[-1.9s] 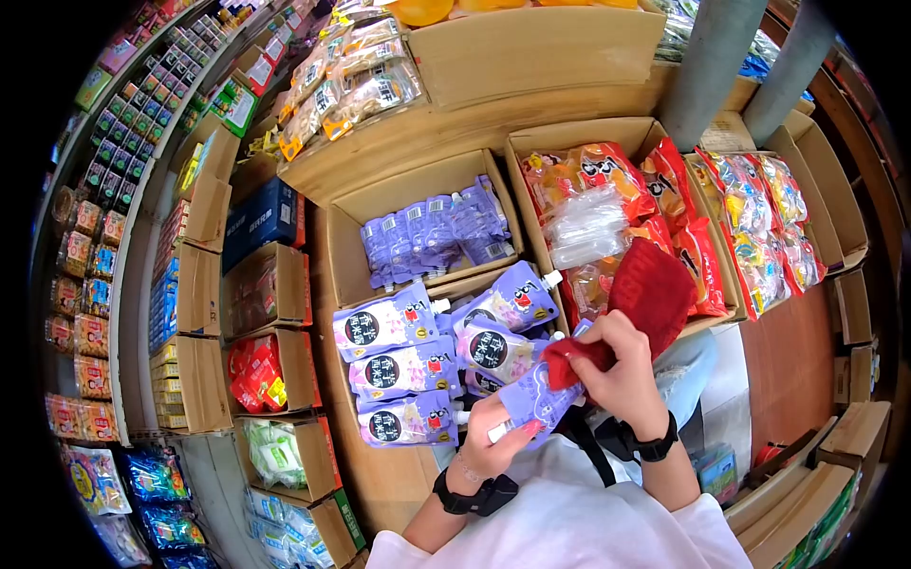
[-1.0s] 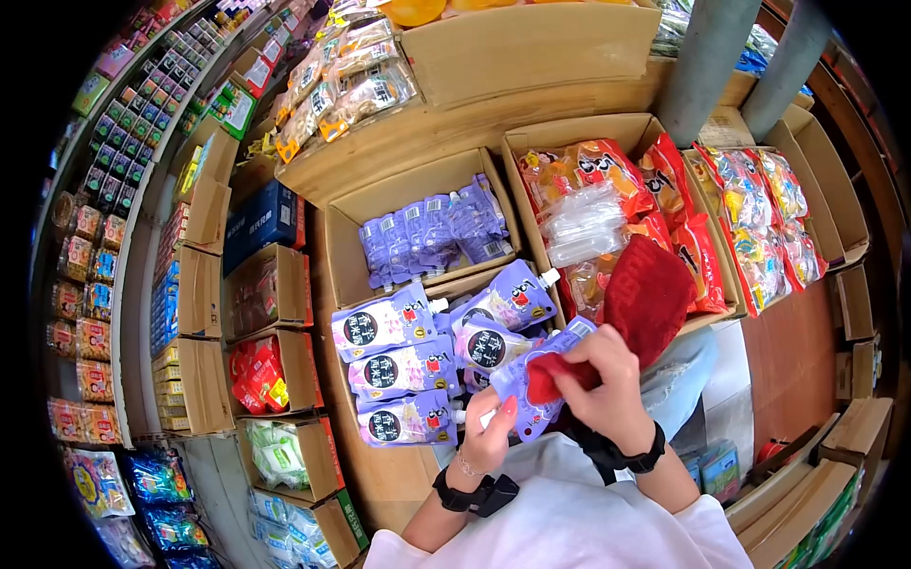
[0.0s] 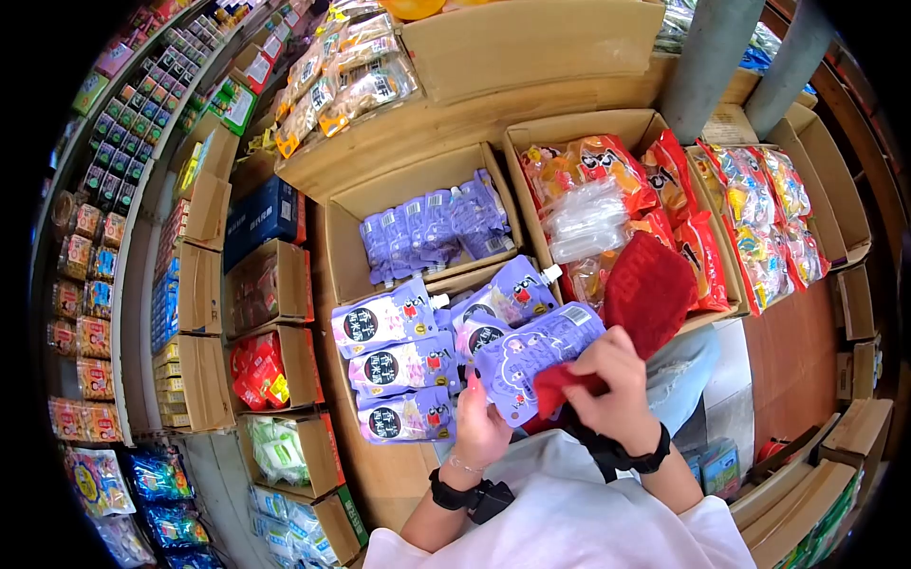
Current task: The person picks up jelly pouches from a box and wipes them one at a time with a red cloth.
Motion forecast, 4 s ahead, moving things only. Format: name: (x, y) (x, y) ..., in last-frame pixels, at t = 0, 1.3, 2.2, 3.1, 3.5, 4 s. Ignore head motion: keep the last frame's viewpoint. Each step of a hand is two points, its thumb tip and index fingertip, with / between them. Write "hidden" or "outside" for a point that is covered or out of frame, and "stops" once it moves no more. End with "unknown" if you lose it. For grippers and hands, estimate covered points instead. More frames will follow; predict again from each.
purple jelly pouch: (532, 360) (515, 363) (536, 381) (549, 368) (554, 386) (541, 394)
left hand: (465, 374)/(506, 352) (436, 377)/(476, 343) (487, 406)/(515, 381) (527, 440)/(553, 380) (544, 452)/(558, 398) (514, 433)/(542, 392)
right hand: (568, 383)/(574, 371) (602, 346)/(616, 338) (586, 350)/(601, 340) (550, 409)/(562, 394) (544, 387)/(562, 372) (565, 361)/(582, 351)

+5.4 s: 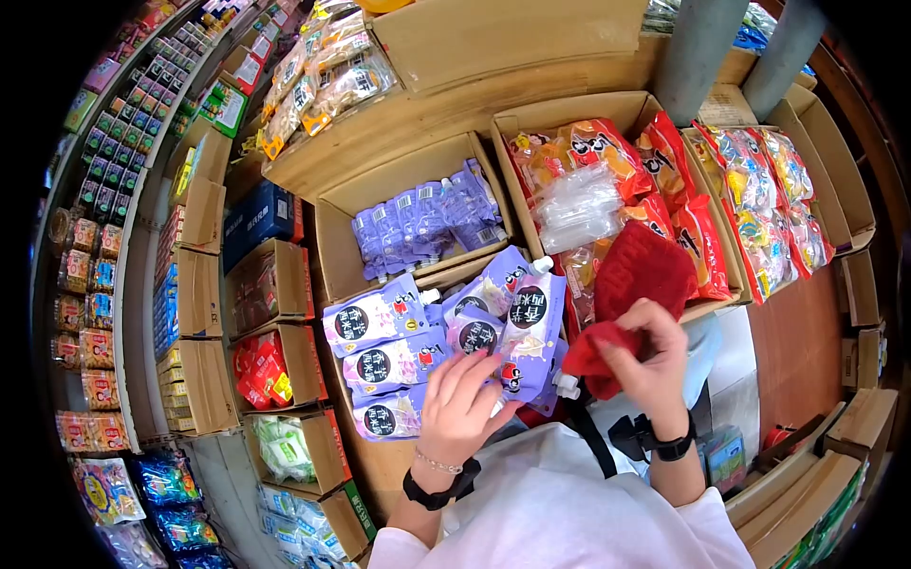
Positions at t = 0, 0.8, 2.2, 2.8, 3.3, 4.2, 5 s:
purple jelly pouch: (528, 340) (524, 339) (519, 369) (517, 368) (521, 370) (543, 372) (542, 382)
left hand: (508, 402)/(496, 393) (512, 400)/(524, 405) (476, 414)/(489, 426) (473, 403)/(476, 426) (486, 413)/(496, 421) (535, 435)/(543, 402) (520, 443)/(528, 414)
right hand: (596, 341)/(613, 333) (554, 390)/(563, 375) (589, 330)/(604, 323) (571, 362)/(583, 351) (555, 383)/(574, 371) (548, 373)/(565, 362) (570, 327)/(586, 318)

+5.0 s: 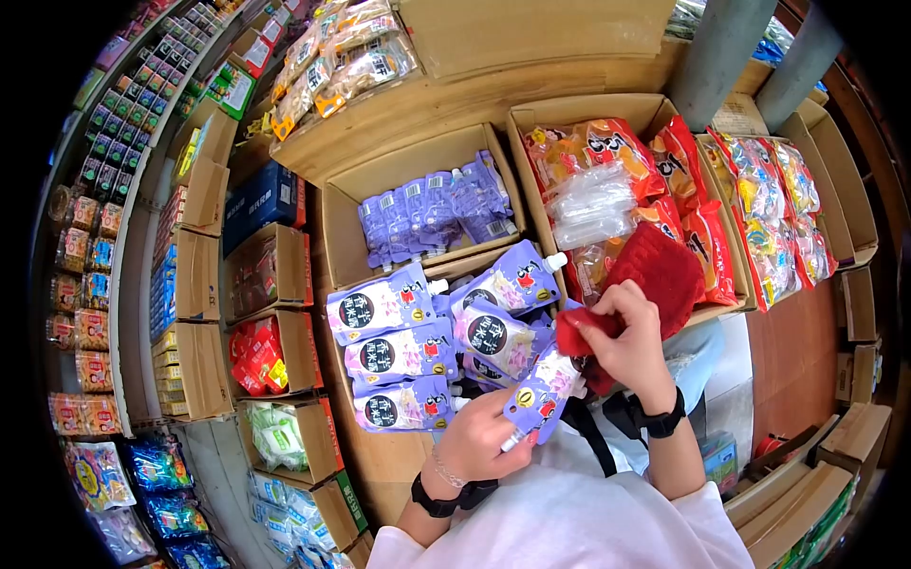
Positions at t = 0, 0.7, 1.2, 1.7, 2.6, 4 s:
purple jelly pouch: (552, 378) (552, 382) (542, 369) (533, 366) (527, 364) (400, 355)
left hand: (527, 439)/(537, 411) (524, 437)/(536, 411) (518, 427)/(526, 407) (507, 413)/(514, 402) (482, 405)/(502, 405) (370, 372)/(355, 355)
right hand: (582, 324)/(598, 315) (583, 319)/(607, 314) (560, 368)/(582, 356) (585, 323)/(609, 321) (589, 335)/(615, 331) (597, 318)/(624, 317)

